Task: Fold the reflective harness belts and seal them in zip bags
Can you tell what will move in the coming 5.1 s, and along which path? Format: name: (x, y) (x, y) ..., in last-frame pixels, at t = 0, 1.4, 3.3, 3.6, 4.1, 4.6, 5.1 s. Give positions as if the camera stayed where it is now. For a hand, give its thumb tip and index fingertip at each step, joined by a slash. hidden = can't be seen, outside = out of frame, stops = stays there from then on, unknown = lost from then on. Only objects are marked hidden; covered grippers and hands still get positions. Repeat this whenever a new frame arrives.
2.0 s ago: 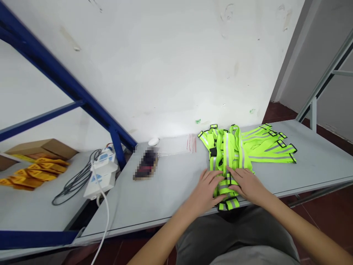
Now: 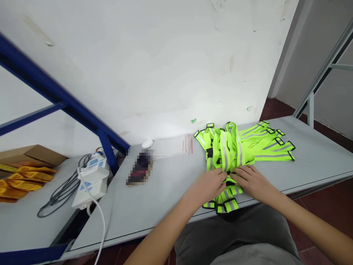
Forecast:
neon yellow reflective harness belt: (228, 158) (232, 147) (224, 150) (222, 151) (222, 154) (222, 157) (229, 154)
left hand: (225, 182)/(226, 180) (242, 150)/(231, 136) (200, 158)/(198, 152) (192, 154)/(192, 152) (190, 149)/(188, 153) (198, 155)/(194, 142) (243, 133)/(236, 118)
right hand: (238, 182)/(230, 177) (234, 155)/(244, 156) (247, 132)/(253, 127) unknown

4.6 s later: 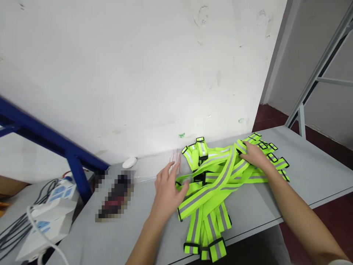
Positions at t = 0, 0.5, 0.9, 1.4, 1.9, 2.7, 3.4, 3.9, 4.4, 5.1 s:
neon yellow reflective harness belt: (214, 179) (221, 179) (222, 185) (229, 171) (215, 189) (198, 208) (197, 208) (201, 207) (204, 204) (203, 208)
left hand: (186, 180)/(181, 164) (235, 156)/(227, 137) (234, 153)/(231, 150) (232, 175)/(241, 167) (222, 197)/(223, 209) (185, 195)/(206, 186) (209, 189)/(216, 172) (206, 164)/(213, 162) (208, 170)/(210, 170) (205, 168)/(210, 159)
right hand: (242, 155)/(243, 141) (241, 156)/(235, 144) (230, 162)/(232, 152) (227, 144)/(228, 142) (210, 143)/(219, 140) (208, 158)/(196, 155) (194, 163)/(200, 162) (198, 162)/(202, 155) (202, 160)/(210, 153) (201, 164)/(206, 147)

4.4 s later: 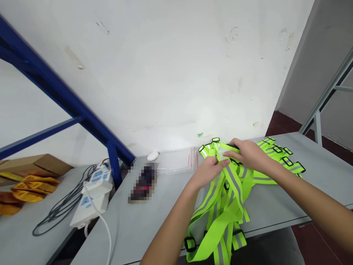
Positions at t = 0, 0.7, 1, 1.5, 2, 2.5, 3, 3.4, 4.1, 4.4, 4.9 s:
neon yellow reflective harness belt: (226, 191) (227, 193) (227, 194) (227, 195) (231, 194) (232, 196) (233, 194) (233, 192) (232, 173) (235, 163) (232, 151)
left hand: (231, 162)/(231, 163) (230, 159)/(232, 153) (232, 164)/(230, 151) (228, 166)/(225, 151) (235, 170)/(235, 158) (238, 174)/(229, 159) (242, 169)/(234, 158) (236, 163)/(229, 153) (226, 178)/(233, 171) (225, 181)/(214, 161) (200, 166)/(202, 155)
right hand: (225, 153)/(230, 149) (225, 157)/(227, 143) (224, 155)/(231, 149) (221, 165)/(231, 162) (227, 155)/(228, 151) (228, 172)/(229, 159) (227, 163)/(237, 163) (226, 161)/(235, 160) (231, 150)/(230, 149) (231, 140)/(230, 140) (236, 133)/(236, 138)

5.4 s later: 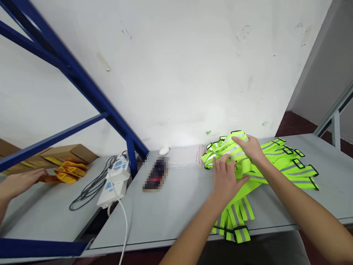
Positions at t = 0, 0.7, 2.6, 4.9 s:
neon yellow reflective harness belt: (232, 153) (237, 159) (242, 161) (217, 163)
left hand: (244, 175)/(238, 163) (227, 162)/(229, 157) (238, 153)/(242, 150) (215, 152)/(215, 150)
right hand: (233, 138)/(236, 141) (229, 145)/(231, 148) (234, 149)/(242, 153) (215, 179)/(217, 146)

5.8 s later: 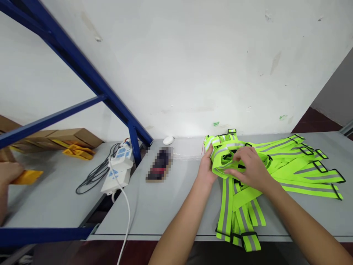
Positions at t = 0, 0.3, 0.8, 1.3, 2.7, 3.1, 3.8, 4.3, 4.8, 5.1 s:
neon yellow reflective harness belt: (223, 158) (221, 158) (224, 157) (222, 156) (253, 164) (267, 177) (275, 176) (283, 183) (284, 177) (288, 179)
left hand: (214, 142)/(221, 141) (212, 141)/(221, 141) (215, 143)/(222, 141) (212, 141)/(219, 139) (245, 174)/(237, 160) (267, 182)/(277, 168) (260, 186)/(268, 165) (292, 219)/(288, 180) (317, 230)/(319, 200) (321, 224)/(322, 215)
right hand: (226, 169)/(232, 159) (220, 176)/(224, 167) (235, 162)/(236, 157) (220, 174)/(222, 168) (266, 162)/(256, 158) (270, 181)/(270, 179) (311, 189)/(292, 180) (315, 201)/(299, 174) (305, 170)/(310, 157) (301, 161)/(304, 155)

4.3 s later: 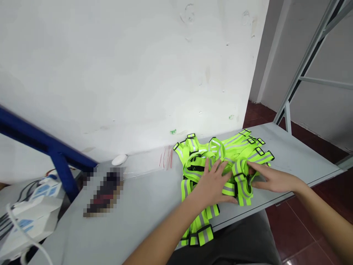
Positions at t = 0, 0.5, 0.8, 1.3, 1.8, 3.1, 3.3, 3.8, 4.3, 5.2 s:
neon yellow reflective harness belt: (232, 175) (234, 169) (238, 169) (241, 164) (218, 154) (179, 152) (179, 144) (191, 95) (204, 191) (199, 169)
left hand: (239, 205)/(236, 171) (255, 206)/(256, 180) (258, 200)/(260, 192) (228, 186)/(234, 177) (187, 156)/(181, 140) (114, 146)/(113, 154) (112, 138)/(123, 143) (117, 115)/(100, 121) (142, 212)/(140, 195) (147, 160)/(147, 168)
right hand: (254, 183)/(243, 164) (250, 159)/(253, 147) (248, 151)/(250, 146) (264, 129)/(269, 131) (259, 125)/(265, 132) (233, 129)/(232, 126) (225, 119)/(230, 119) (260, 80)/(265, 79) (269, 186)/(269, 182) (264, 143)/(261, 141)

